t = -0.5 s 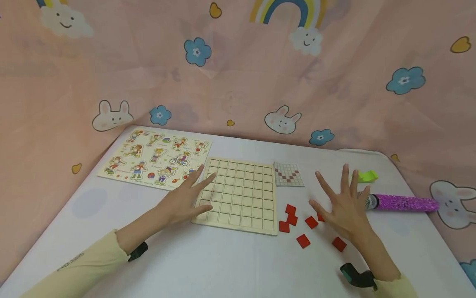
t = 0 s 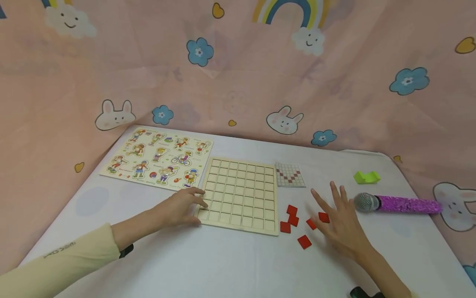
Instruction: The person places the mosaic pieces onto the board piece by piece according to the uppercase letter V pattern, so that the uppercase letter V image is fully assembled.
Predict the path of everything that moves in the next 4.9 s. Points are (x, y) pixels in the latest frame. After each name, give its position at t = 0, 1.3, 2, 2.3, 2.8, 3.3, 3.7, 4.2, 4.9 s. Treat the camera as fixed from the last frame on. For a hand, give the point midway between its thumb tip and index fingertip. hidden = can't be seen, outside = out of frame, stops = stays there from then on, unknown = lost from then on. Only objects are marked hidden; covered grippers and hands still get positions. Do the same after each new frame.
red square mosaic tile: (324, 217) (324, 217) (324, 217) (323, 218) (325, 217) (326, 218) (321, 216) (302, 214) (276, 207)
right hand: (316, 203) (341, 214) (334, 217) (334, 217) (335, 215) (337, 216) (331, 214) (313, 211) (289, 203)

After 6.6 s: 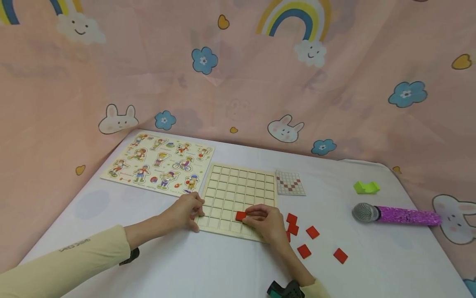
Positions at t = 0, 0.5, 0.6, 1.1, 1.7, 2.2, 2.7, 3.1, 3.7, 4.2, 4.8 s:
right hand: (252, 215) (251, 216) (251, 216) (251, 215) (252, 213) (272, 205) (299, 206) (322, 216) (351, 239) (349, 249) (345, 250)

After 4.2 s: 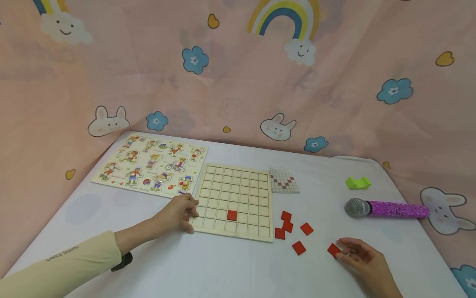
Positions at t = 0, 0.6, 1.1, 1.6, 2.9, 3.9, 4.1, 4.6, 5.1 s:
red square mosaic tile: (334, 250) (334, 249) (334, 249) (334, 236) (278, 209) (254, 202) (252, 202) (245, 202) (237, 205)
right hand: (343, 244) (338, 245) (340, 247) (343, 234) (288, 206) (263, 199) (260, 199) (255, 198) (246, 201)

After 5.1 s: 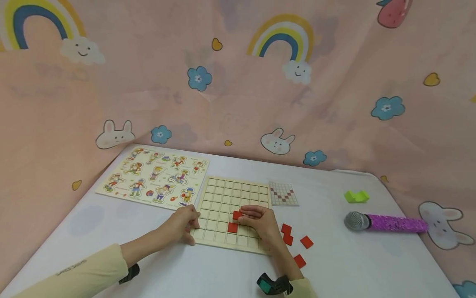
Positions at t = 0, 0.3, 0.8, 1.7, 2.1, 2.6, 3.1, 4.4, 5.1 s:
red square mosaic tile: (238, 215) (235, 215) (234, 216) (228, 217) (227, 217) (226, 217) stops
right hand: (247, 212) (244, 212) (242, 212) (237, 212) (239, 211) (238, 212) (237, 212) (280, 213) (315, 226)

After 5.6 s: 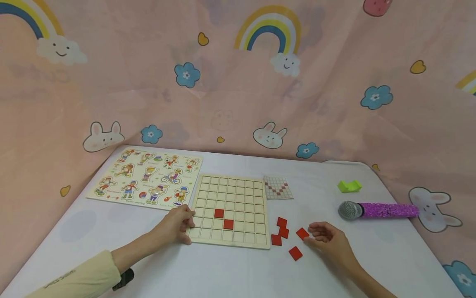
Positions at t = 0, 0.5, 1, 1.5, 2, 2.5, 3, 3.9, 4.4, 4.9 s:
red square mosaic tile: (303, 233) (302, 232) (307, 231) (308, 231) (307, 229) (297, 223) (286, 218) (265, 206) (254, 204) (238, 201)
right hand: (313, 230) (312, 231) (318, 228) (319, 228) (317, 225) (308, 219) (297, 213) (276, 203) (265, 200) (249, 198)

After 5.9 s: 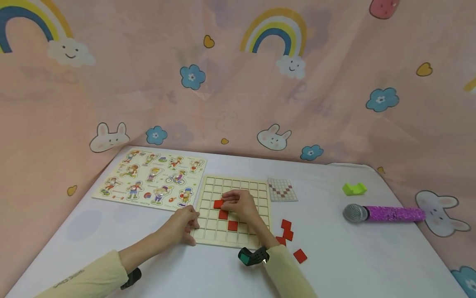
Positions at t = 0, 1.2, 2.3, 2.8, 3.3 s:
right hand: (228, 201) (227, 200) (265, 205) (293, 211) (313, 224)

